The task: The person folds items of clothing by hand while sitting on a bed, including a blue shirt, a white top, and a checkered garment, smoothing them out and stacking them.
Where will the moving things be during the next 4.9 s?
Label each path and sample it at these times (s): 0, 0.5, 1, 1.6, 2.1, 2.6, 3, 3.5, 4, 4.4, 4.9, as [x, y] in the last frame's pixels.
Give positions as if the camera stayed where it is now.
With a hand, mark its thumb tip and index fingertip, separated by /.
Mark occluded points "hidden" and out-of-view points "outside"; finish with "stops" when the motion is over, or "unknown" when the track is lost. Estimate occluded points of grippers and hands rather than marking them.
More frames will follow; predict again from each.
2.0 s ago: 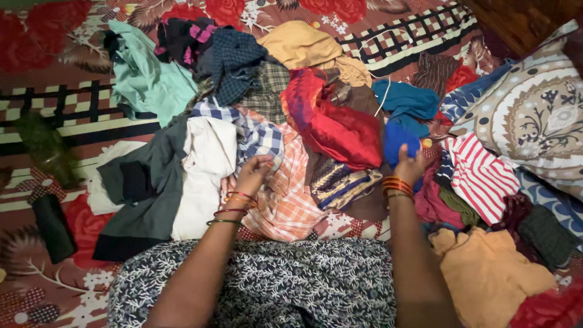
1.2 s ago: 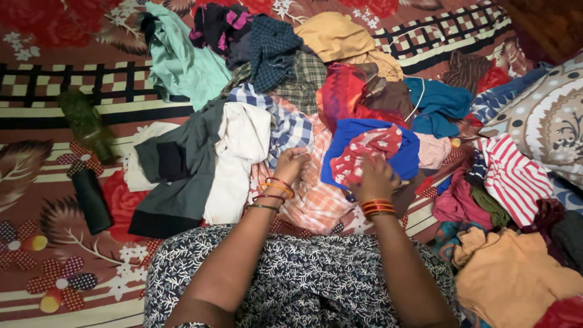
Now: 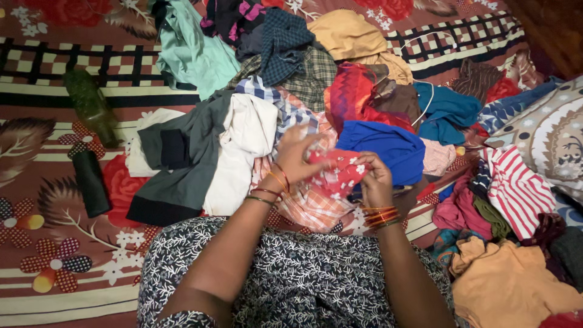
small red floral cloth: [341, 172] [349, 170] [328, 166] [303, 156] [315, 171] [324, 145] [313, 158] [332, 177] [354, 174] [475, 193] [503, 180]
left hand: [330, 166]/[324, 136] [330, 176]/[331, 164] [302, 150]/[300, 142] [297, 137]/[307, 125] [277, 147]/[276, 145] [334, 161]/[318, 137] [310, 138]/[315, 121] [329, 187]/[332, 162] [343, 178]/[347, 160] [446, 209]/[451, 185] [464, 200]/[461, 181]
right hand: [355, 170]/[359, 163] [367, 162]/[368, 157] [371, 176]/[372, 172] [298, 185]/[307, 169] [367, 168]/[369, 157] [343, 151]/[347, 132] [337, 162]/[331, 149] [340, 181]/[336, 164] [369, 187]/[365, 161] [488, 205]/[504, 186] [471, 197]/[487, 185]

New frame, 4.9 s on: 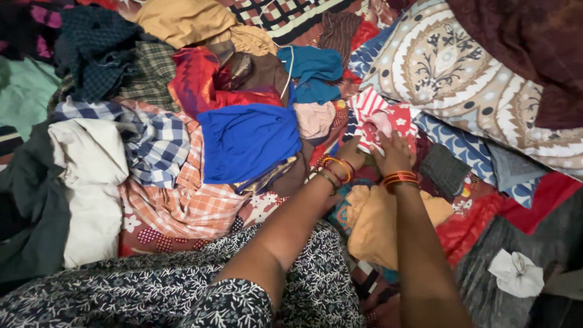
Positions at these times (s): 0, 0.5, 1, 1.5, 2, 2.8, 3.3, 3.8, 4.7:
royal blue garment: [248, 139] [249, 148] [239, 152] [174, 171] [101, 209] [177, 179] [144, 182] [117, 190] [62, 185]
left hand: [367, 153]/[360, 136] [258, 160]/[251, 134] [239, 168]/[219, 159] [185, 150]/[178, 143] [137, 181]/[134, 173] [139, 186]/[145, 176] [141, 182]/[120, 177] [141, 194]/[130, 161] [50, 155]/outside
right hand: [370, 149]/[381, 133] [285, 151]/[297, 124] [286, 144]/[294, 137] [200, 191]/[189, 180] [186, 158]/[189, 144] [182, 147]/[177, 143] [208, 109]/[197, 102] [207, 101]/[210, 97] [176, 180]/[159, 159]

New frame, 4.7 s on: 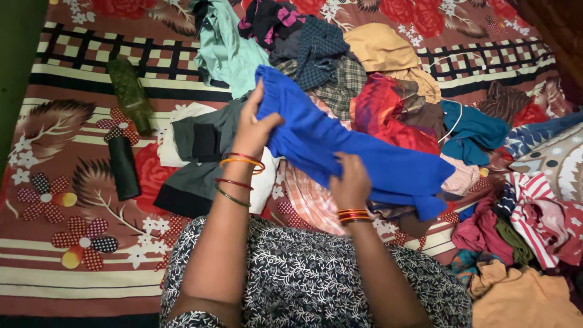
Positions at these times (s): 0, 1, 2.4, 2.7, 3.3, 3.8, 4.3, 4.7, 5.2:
royal blue garment: [346, 153] [262, 142] [355, 166] [343, 155] [342, 142] [355, 159] [343, 145] [442, 193] outside
left hand: [280, 119]/[266, 78] [217, 77]/[191, 33] [348, 153]/[340, 117] [336, 150]/[318, 118] [326, 139]/[316, 105] [349, 159]/[329, 130] [329, 146]/[325, 132] [382, 169]/[384, 159] [542, 275]/[526, 238]
right hand: [337, 175]/[337, 153] [265, 210]/[267, 202] [337, 169]/[351, 145] [321, 179]/[333, 156] [370, 169]/[342, 154] [381, 149]/[377, 137] [331, 178]/[335, 156] [431, 187]/[418, 177] outside

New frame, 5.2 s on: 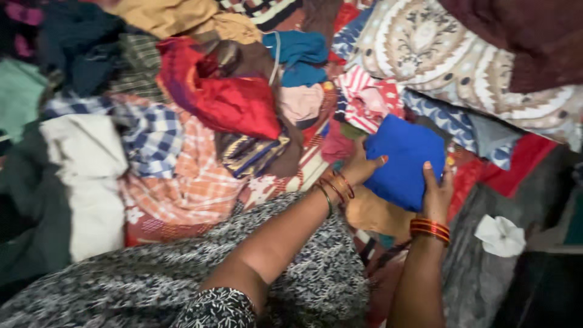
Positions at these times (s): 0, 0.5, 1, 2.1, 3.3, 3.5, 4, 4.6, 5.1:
royal blue garment: [404, 162] [402, 159] [393, 172] hidden [374, 192] stops
white garment: [89, 178] [89, 178] [89, 178] [106, 159] [175, 124] [187, 106] [122, 140] [151, 172] [147, 144]
dark grey garment with black cuffs: [27, 223] [27, 223] [27, 223] [27, 223] [79, 136] [18, 164] outside stops
left hand: [387, 158]/[369, 134] [377, 191]/[386, 167] [366, 196]/[374, 159] [129, 148]/[115, 147] [91, 147]/[82, 141] [31, 172]/[5, 178] [126, 137]/[142, 124] [124, 141]/[144, 131] outside/[12, 124]
right hand: [428, 165]/[434, 158] [387, 171]/[395, 155] [386, 169]/[390, 156] [149, 178]/[139, 163] [223, 27]/[231, 23] outside [185, 131]/[185, 123] [184, 131]/[171, 127] [239, 63]/[228, 61]

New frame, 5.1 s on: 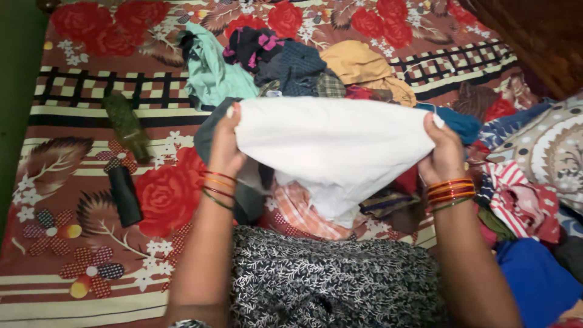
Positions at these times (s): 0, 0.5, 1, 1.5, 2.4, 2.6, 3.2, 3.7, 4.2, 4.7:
white garment: [335, 150] [378, 126] [398, 115] [381, 129] [364, 117] [356, 116] [345, 156] [315, 170] [312, 173] [312, 173]
left hand: [236, 106]/[250, 104] [270, 128]/[256, 124] [333, 134]/[338, 107] [257, 59]/[269, 41] [151, 72]/[152, 51] [105, 66]/[110, 53] [109, 82]/[109, 77] [151, 159]/[156, 136] [244, 155]/[250, 130] [307, 194]/[296, 201]
right hand: [430, 115]/[416, 110] [506, 73]/[478, 56] [434, 111]/[501, 79] [493, 134]/[527, 106] [550, 124]/[553, 124] [561, 120]/[562, 118] [542, 105]/[537, 101] [472, 198]/[469, 177] [389, 190]/[400, 170] [367, 194]/[360, 205]

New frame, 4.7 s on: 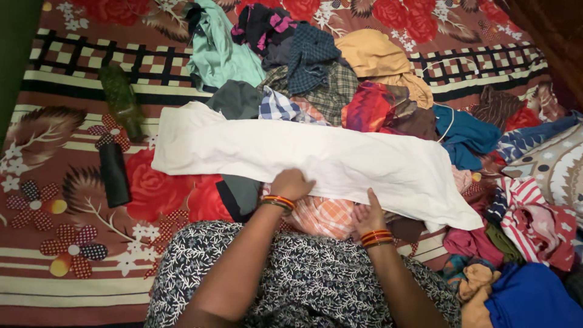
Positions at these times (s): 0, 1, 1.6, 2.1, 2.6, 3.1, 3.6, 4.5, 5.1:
white garment: [319, 164] [361, 166] [421, 194] [420, 196] [363, 167] [353, 162] [374, 177] [330, 167] [327, 167]
left hand: [313, 184]/[301, 190] [290, 150]/[303, 155] [284, 139]/[286, 132] [302, 149]/[299, 145] [276, 145]/[286, 151] [296, 146]/[287, 140] [296, 152]/[269, 132] [360, 235]/[366, 202] [350, 194]/[347, 176]
right hand: [372, 190]/[363, 200] [537, 205]/[516, 167] outside [525, 190]/[578, 180] [306, 180]/[316, 149] [411, 200]/[428, 194] [453, 199]/[446, 197] [349, 177]/[371, 152] [357, 173]/[363, 153]

